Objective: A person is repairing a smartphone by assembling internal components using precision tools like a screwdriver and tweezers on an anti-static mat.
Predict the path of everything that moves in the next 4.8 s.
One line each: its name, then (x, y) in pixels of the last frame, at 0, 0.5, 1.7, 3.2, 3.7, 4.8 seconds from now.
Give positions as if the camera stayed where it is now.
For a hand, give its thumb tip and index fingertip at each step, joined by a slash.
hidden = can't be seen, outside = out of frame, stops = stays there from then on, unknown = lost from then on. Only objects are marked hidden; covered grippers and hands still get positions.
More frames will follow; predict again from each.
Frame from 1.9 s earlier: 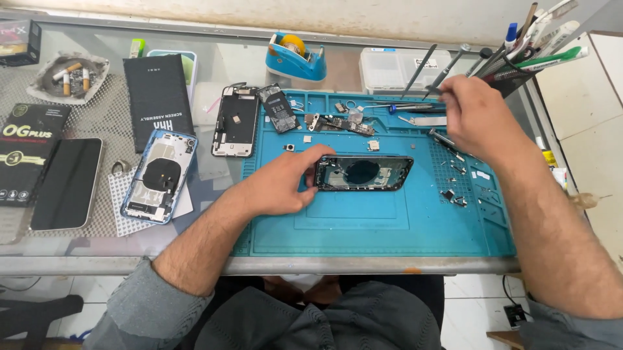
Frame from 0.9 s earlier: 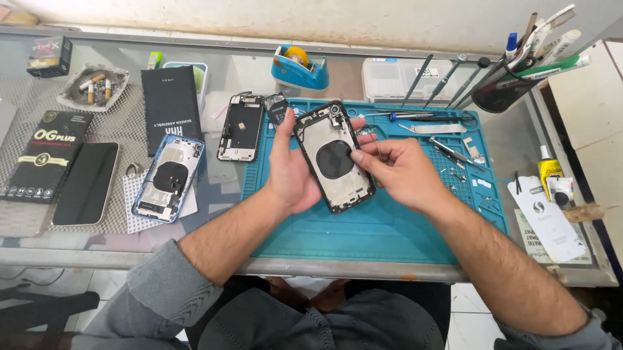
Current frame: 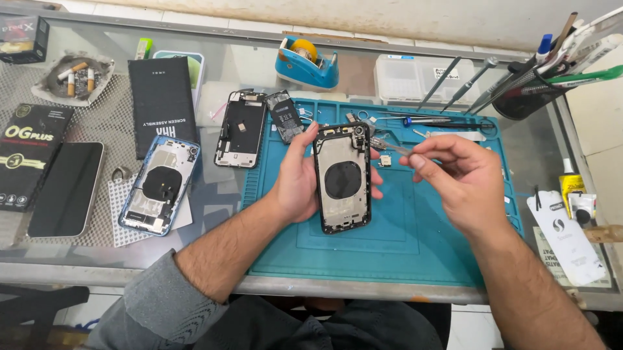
black phone back housing: (343, 178) (341, 177) (348, 188) (349, 192) (352, 194) (351, 197)
metal tweezers: (414, 153) (389, 171) (389, 173) (374, 169) (374, 172) (371, 177)
left hand: (314, 129)/(378, 155) (300, 129)/(364, 142) (317, 139)/(370, 152) (320, 137)/(370, 158) (324, 141)/(372, 159) (329, 142)/(373, 163)
right hand: (413, 159)/(415, 149) (380, 172)/(375, 158) (374, 169)/(370, 159) (373, 170)/(374, 163) (369, 171)/(372, 165) (369, 175)/(368, 169)

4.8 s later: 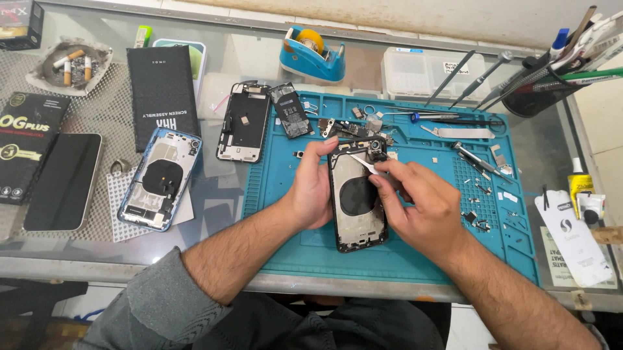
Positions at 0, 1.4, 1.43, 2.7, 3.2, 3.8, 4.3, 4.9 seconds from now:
metal tweezers: (380, 174) (380, 178) (380, 178) (378, 182) (376, 181) (376, 181) (396, 183) (401, 194)
left hand: (337, 138)/(382, 159) (339, 136)/(380, 161) (340, 137)/(380, 162) (351, 135)/(385, 162) (352, 143)/(386, 173) (354, 142)/(387, 172) (347, 135)/(378, 153) (354, 151)/(393, 164)
right hand: (377, 172)/(377, 165) (374, 175)/(371, 168) (374, 175)/(371, 168) (374, 179)/(372, 174) (375, 180)/(371, 175) (375, 182)/(373, 175) (384, 178)/(388, 167) (385, 171)/(390, 162)

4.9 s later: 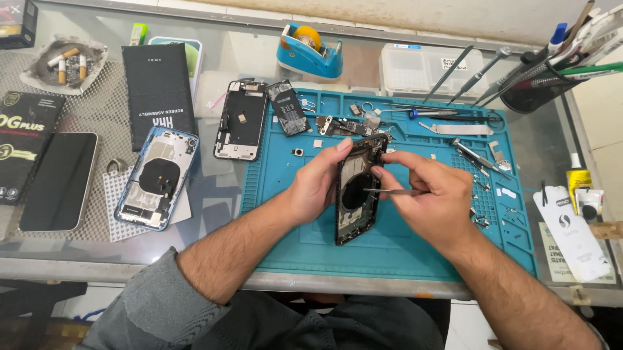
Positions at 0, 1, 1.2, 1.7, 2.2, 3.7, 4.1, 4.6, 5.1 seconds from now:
black phone back housing: (358, 190) (357, 189) (358, 193) (363, 194) (359, 195) (351, 201) (348, 204) stops
metal tweezers: (399, 192) (406, 227) (402, 240) (432, 233) (412, 159) (389, 170) (387, 172) (385, 174) (383, 175)
left hand: (352, 148)/(390, 161) (363, 161)/(394, 168) (367, 176)/(379, 172) (385, 170)/(382, 192) (380, 171)/(388, 176) (377, 178)/(372, 191) (376, 182)/(371, 195) (376, 183)/(364, 194) (379, 186)/(366, 197)
right hand: (383, 168)/(388, 159) (393, 175)/(393, 174) (395, 184)/(394, 184) (398, 228)/(404, 193) (407, 167)/(404, 152) (387, 174)/(385, 163) (388, 177)/(385, 165) (387, 179)/(383, 168) (386, 181)/(380, 170)

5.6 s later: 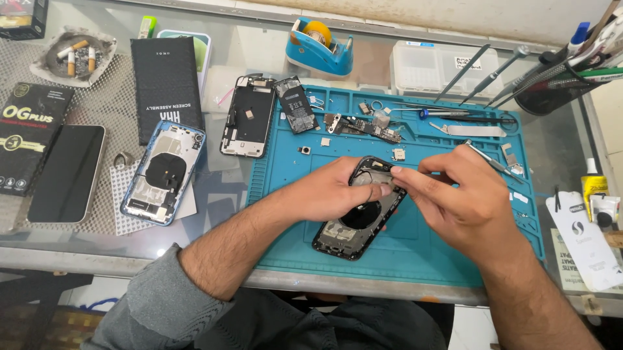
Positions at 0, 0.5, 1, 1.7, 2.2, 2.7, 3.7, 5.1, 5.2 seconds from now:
black phone back housing: (359, 208) (360, 208) (361, 208) (359, 210) (359, 210) (359, 211) (360, 209) (326, 218) (326, 217)
left hand: (388, 187)/(379, 196) (390, 187)/(380, 196) (390, 189)/(378, 197) (390, 189)/(377, 196) (391, 188)/(377, 196) (390, 188)/(379, 197) (387, 188)/(378, 193) (360, 208)/(365, 202) (358, 206)/(363, 201)
right hand: (404, 179)/(396, 170) (411, 174)/(398, 170) (409, 176)/(395, 169) (402, 180)/(393, 171) (407, 177)/(391, 172) (403, 181)/(390, 173) (391, 187)/(387, 174) (388, 182)/(380, 173) (387, 182)/(379, 174)

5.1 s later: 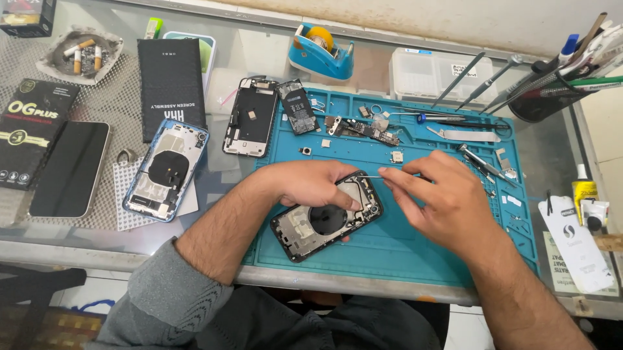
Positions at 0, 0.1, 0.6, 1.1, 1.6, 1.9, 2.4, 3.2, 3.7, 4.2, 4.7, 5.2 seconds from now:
black phone back housing: (327, 217) (327, 216) (326, 216) (327, 216) (360, 194) (360, 170) (376, 181) (387, 177) (389, 180) (390, 191) (394, 198) (397, 194)
metal tweezers: (401, 176) (401, 177) (398, 178) (398, 179) (442, 139) (418, 161) (420, 175) (397, 218) (400, 213) (408, 196) (402, 212) (405, 210)
left hand: (360, 207)/(365, 201) (359, 206)/(363, 201) (358, 211)/(366, 198) (359, 214)/(366, 201) (372, 165)/(393, 161) (341, 114)/(348, 111) (374, 134)/(383, 161) (372, 150)/(378, 161) (387, 172)/(396, 170) (379, 191)/(394, 181) (389, 208)/(402, 183) (373, 209)/(394, 170)
right hand: (388, 182)/(381, 173) (387, 182)/(379, 174) (389, 180)/(383, 181) (393, 180)/(383, 183) (419, 152)/(426, 146) (386, 182)/(397, 173) (405, 172)/(405, 164) (373, 221)/(375, 203) (391, 211)/(386, 200) (395, 198)/(397, 182) (388, 210)/(387, 200) (389, 207)/(392, 198)

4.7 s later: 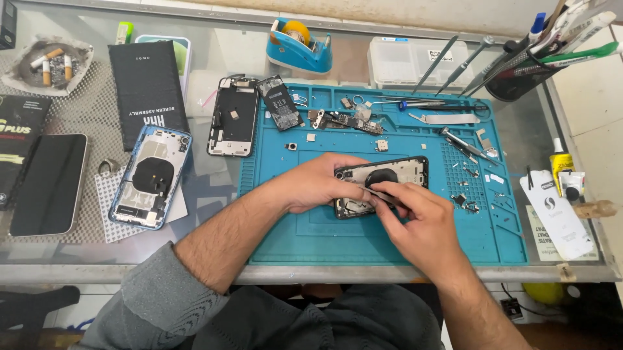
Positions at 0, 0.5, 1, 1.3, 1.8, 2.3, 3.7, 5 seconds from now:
black phone back housing: (381, 186) (383, 182) (379, 168) (382, 170) (387, 181) (367, 174) stops
metal tweezers: (389, 199) (392, 197) (390, 209) (385, 214) (390, 219) (386, 226) (366, 217) (366, 217)
left hand: (377, 196)/(388, 171) (362, 198)/(379, 158) (353, 188)/(375, 150) (354, 188)/(378, 155) (356, 196)/(386, 169) (340, 194)/(362, 162) stops
right hand: (376, 198)/(374, 189) (377, 195)/(379, 186) (394, 218)/(388, 204) (388, 225)/(384, 208) (391, 229)/(389, 213) (388, 233)/(389, 219) (366, 222)/(365, 210) (368, 222)/(366, 209)

